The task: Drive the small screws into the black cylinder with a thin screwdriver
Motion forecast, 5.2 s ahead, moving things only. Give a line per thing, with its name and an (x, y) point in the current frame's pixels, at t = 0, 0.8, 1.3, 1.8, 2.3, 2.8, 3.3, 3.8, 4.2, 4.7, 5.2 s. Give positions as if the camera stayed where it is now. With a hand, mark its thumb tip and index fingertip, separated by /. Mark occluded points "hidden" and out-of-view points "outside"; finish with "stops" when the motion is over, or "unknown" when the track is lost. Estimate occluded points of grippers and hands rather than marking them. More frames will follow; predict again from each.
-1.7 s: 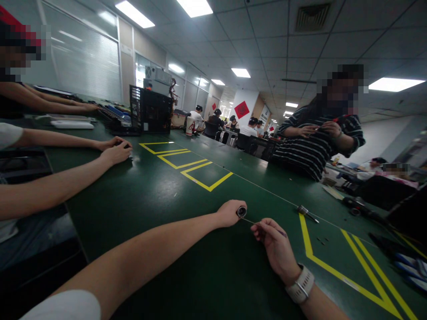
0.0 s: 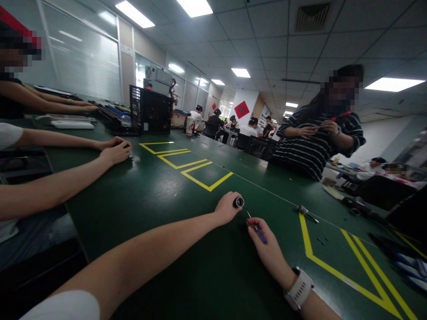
black cylinder with silver rim: (239, 202) (245, 211) stops
thin screwdriver with purple handle: (257, 229) (263, 232) (265, 228) (265, 227) (266, 226) (266, 226) (268, 227) (268, 228) (267, 231) stops
left hand: (240, 209)/(241, 202) (244, 213)/(248, 213) (245, 214)/(249, 213) (247, 217)/(249, 213) (246, 216)/(248, 213) stops
right hand: (249, 228)/(248, 223) (255, 227)/(249, 224) (262, 220)/(255, 220) (265, 220)/(257, 219) (264, 220)/(257, 218) (267, 219)/(259, 221) (269, 219)/(261, 222) (270, 219)/(263, 225) (266, 222)/(259, 230) stops

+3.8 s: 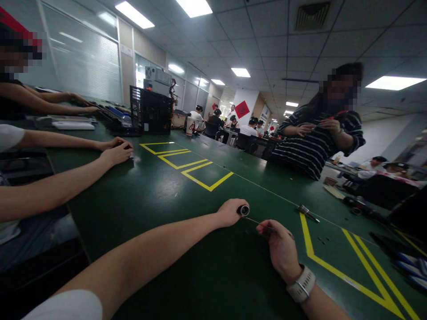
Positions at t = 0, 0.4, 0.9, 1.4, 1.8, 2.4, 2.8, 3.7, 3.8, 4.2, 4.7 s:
thin screwdriver with purple handle: (269, 228) (268, 231) (268, 231) (268, 231) (267, 232) (266, 232) (266, 231) (264, 231) (262, 230) (260, 230) (264, 224)
left hand: (244, 214)/(248, 211) (244, 215)/(248, 211) (244, 215)/(248, 210) (244, 215)/(248, 211) (244, 215)/(248, 210) (248, 223)/(251, 215) (247, 223)/(251, 217) (243, 213)/(248, 211) stops
right hand: (270, 219)/(264, 224) (267, 221)/(260, 229) (267, 221)/(261, 230) (265, 222)/(260, 229) (261, 223)/(256, 229) (258, 224)/(254, 231) (259, 223)/(254, 229) (256, 226)/(255, 227) (253, 226)/(253, 227) (253, 226)/(251, 228) (262, 220)/(259, 223)

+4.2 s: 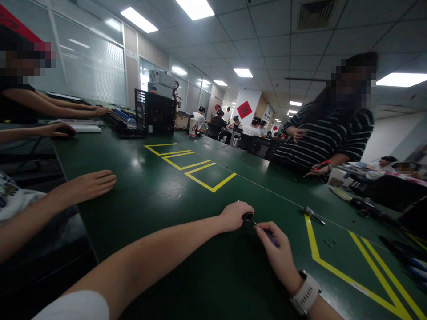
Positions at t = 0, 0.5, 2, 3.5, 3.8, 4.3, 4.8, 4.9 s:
black cylinder with silver rim: (248, 216) (247, 215) (247, 214) (245, 217) (246, 219) (244, 208) (248, 206) (248, 205)
thin screwdriver with purple handle: (265, 232) (269, 227) (272, 228) (271, 225) (269, 225) (270, 225) (279, 227) (281, 235)
left hand: (245, 216)/(252, 217) (247, 217)/(253, 216) (246, 217)/(252, 216) (242, 219)/(252, 219) (243, 223)/(254, 224) (246, 215)/(250, 209) (251, 212)/(252, 204) (251, 213)/(252, 202)
right hand: (257, 228)/(256, 230) (267, 222)/(264, 225) (271, 222)/(269, 225) (263, 224)/(263, 221) (262, 225)/(262, 221) (263, 223)/(261, 221) (273, 220)/(269, 226) (279, 220)/(276, 235)

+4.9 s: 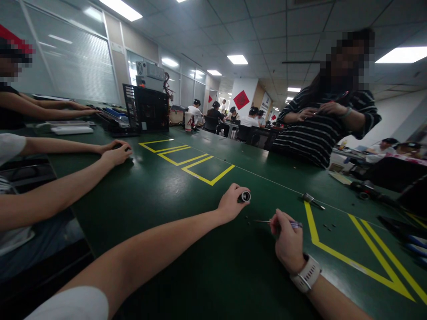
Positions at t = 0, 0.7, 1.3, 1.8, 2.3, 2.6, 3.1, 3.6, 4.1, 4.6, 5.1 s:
black cylinder with silver rim: (245, 196) (239, 201) (247, 207) (256, 225) (259, 239) (259, 243) (263, 255) (262, 261) (263, 262) (260, 259) (259, 259)
thin screwdriver with purple handle: (278, 223) (265, 215) (260, 308) (309, 285) (305, 292) (313, 311) (311, 318) outside outside (335, 319) (309, 302)
left hand: (248, 204)/(249, 193) (243, 202)/(242, 194) (249, 213)/(252, 200) (255, 229)/(261, 216) (260, 246)/(266, 229) (260, 249)/(266, 233) (265, 265)/(272, 247) (267, 264)/(274, 255) (268, 265)/(275, 256) (264, 262)/(271, 252) (263, 259)/(269, 252)
right hand: (276, 209)/(273, 224) (258, 211)/(257, 214) outside (293, 259)/(293, 288) (285, 272)/(288, 307) (294, 289)/(292, 315) unknown

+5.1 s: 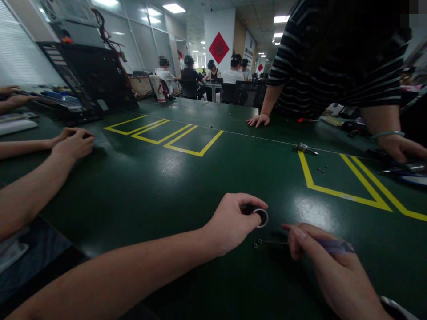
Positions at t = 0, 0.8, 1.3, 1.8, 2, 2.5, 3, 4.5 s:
black cylinder with silver rim: (259, 217) (262, 213) (264, 220) (261, 219) (256, 204) (257, 207) (260, 208) (253, 191)
thin screwdriver with purple handle: (312, 244) (325, 273) (316, 270) (326, 271) (310, 244) (307, 252) (324, 279) (263, 287)
small black screw: (260, 241) (266, 213) hidden hidden hidden hidden hidden hidden
left hand: (263, 217)/(268, 208) (266, 218)/(265, 204) (269, 221)/(274, 214) (264, 217)/(272, 209) (260, 213)/(263, 196) (263, 215)/(261, 197) (262, 214)/(265, 198) (256, 196)/(256, 182)
right hand: (293, 231)/(294, 256) (313, 265)/(304, 273) (302, 264)/(295, 268) (310, 261)/(301, 266) (303, 234)/(299, 257) (287, 238)/(292, 266) (312, 270)/(307, 283) (260, 297)/(246, 292)

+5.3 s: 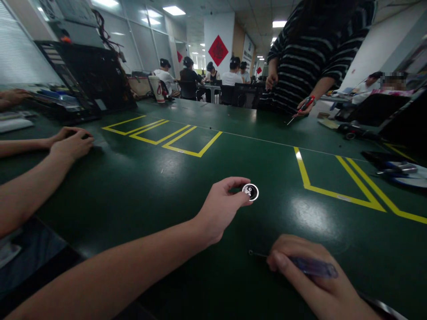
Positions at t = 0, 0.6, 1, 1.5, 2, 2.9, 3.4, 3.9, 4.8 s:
black cylinder with silver rim: (250, 192) (258, 206) (262, 216) (260, 218) (260, 217) (236, 177) (234, 162) stops
thin screwdriver with purple handle: (295, 262) (306, 273) (300, 263) (299, 265) (297, 265) (298, 242) (267, 169) (254, 181) (256, 180)
left hand: (253, 196)/(253, 182) (259, 208)/(262, 197) (262, 217)/(269, 205) (261, 217)/(270, 208) (260, 216)/(269, 207) (242, 186)/(241, 167) (243, 169)/(238, 159) (240, 169)/(236, 168) (240, 168)/(236, 168)
right hand: (276, 256)/(273, 275) (292, 270)/(280, 256) (288, 259)/(276, 245) (288, 264)/(277, 252) (284, 261)/(272, 248) (282, 241)/(273, 234) (267, 163)/(260, 168) (249, 179)/(243, 178) (252, 174)/(245, 176)

